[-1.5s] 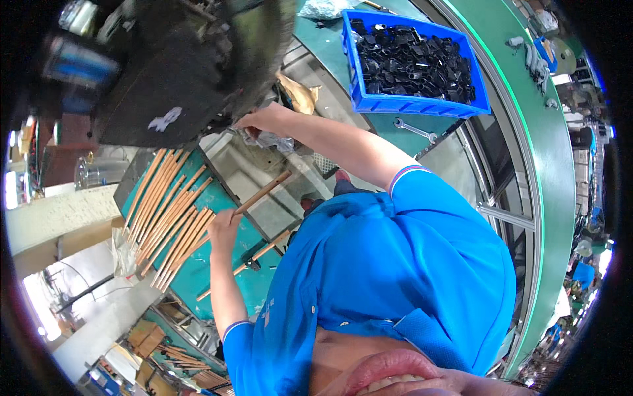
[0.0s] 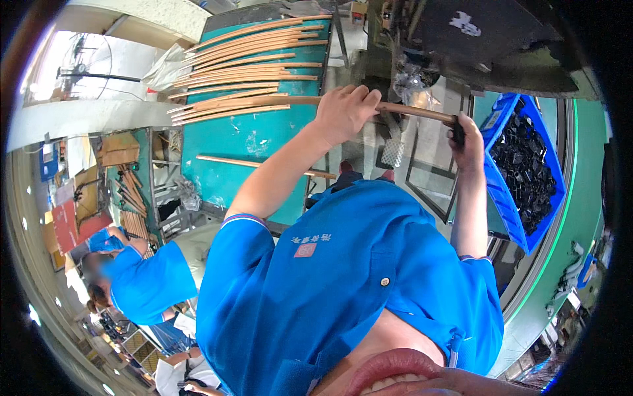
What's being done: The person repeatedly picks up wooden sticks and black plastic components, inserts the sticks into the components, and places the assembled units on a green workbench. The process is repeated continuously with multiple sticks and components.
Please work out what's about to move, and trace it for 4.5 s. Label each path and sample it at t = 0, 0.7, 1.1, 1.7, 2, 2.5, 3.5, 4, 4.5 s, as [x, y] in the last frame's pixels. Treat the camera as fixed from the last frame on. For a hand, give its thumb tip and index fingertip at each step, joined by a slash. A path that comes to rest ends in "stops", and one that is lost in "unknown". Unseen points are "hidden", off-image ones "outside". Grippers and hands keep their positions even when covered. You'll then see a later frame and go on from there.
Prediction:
long wooden stick: [321, 101] [319, 87] [335, 96] [362, 109] [355, 110] [369, 105] [368, 87] [371, 58] [370, 70]
black plastic component: [458, 132] [464, 137] [470, 130] [483, 128] [482, 123] [469, 114] [402, 93] [406, 68] [422, 82]
left hand: [378, 113]/[372, 100] [390, 138]/[401, 128] [379, 116]/[380, 96] [399, 121]/[394, 106] [402, 119]/[397, 109] [393, 112]/[394, 98] [384, 95]/[390, 85] [388, 68]/[394, 58] [355, 82]/[362, 57]
right hand: [461, 114]/[455, 116] [470, 120]/[461, 124] [474, 111]/[464, 117] [488, 111]/[483, 111] [488, 107]/[482, 106] [471, 109]/[458, 114] [398, 99]/[395, 111] [406, 72]/[397, 88] [437, 146]/[443, 134]

